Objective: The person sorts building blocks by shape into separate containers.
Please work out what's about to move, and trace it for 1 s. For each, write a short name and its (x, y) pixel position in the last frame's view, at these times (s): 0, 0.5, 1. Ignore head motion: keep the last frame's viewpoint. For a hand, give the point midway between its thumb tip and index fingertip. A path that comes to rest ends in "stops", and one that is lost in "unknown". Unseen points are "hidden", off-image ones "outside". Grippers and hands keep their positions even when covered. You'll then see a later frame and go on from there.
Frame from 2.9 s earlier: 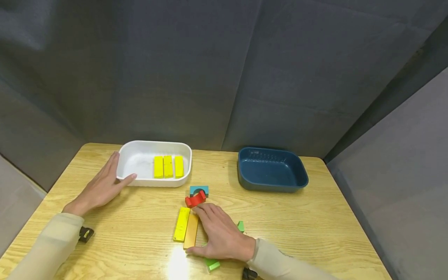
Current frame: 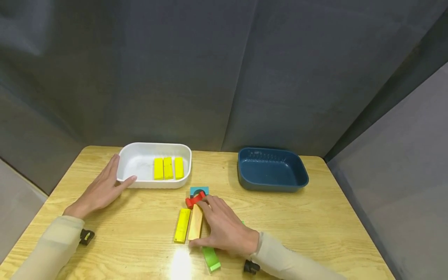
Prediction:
orange rectangular block: (195, 222) (196, 204) (190, 185)
right hand: (200, 220) (201, 202) (195, 184)

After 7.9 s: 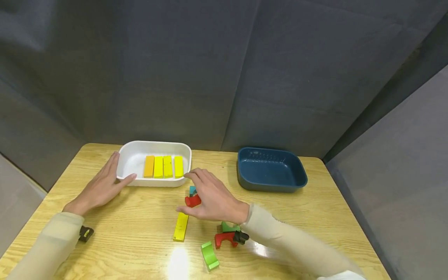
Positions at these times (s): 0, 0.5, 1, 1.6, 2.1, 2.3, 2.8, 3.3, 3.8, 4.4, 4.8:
yellow rectangular block: (181, 225) (181, 225) (181, 225) (181, 223) (181, 223) (181, 224) (181, 224) (182, 225) (181, 224) (183, 213) (181, 192)
right hand: (189, 191) (186, 209) (184, 219) (186, 220) (187, 223) (188, 223) (188, 224) (188, 225) (187, 222) (189, 213) (187, 194)

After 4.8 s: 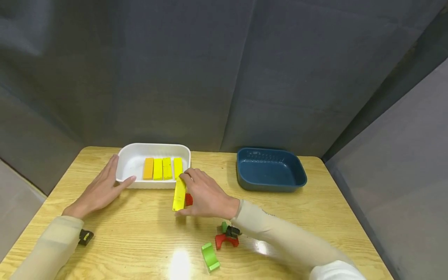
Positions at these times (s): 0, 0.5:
yellow rectangular block: (180, 194) (167, 173)
right hand: (186, 195) (176, 173)

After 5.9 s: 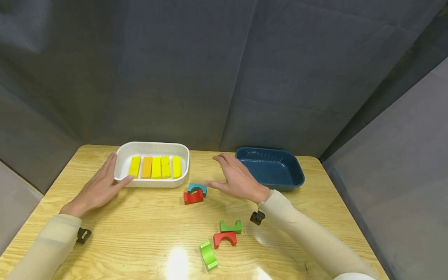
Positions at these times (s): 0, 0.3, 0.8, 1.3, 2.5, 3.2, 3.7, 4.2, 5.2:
right hand: (216, 170) (240, 174) (283, 173) (300, 169) (299, 169) unknown

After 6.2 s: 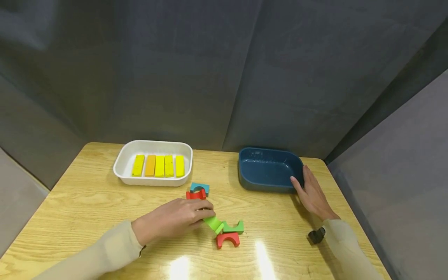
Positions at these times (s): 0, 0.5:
light green arch block: (214, 223) (228, 197)
left hand: (216, 218) (231, 194)

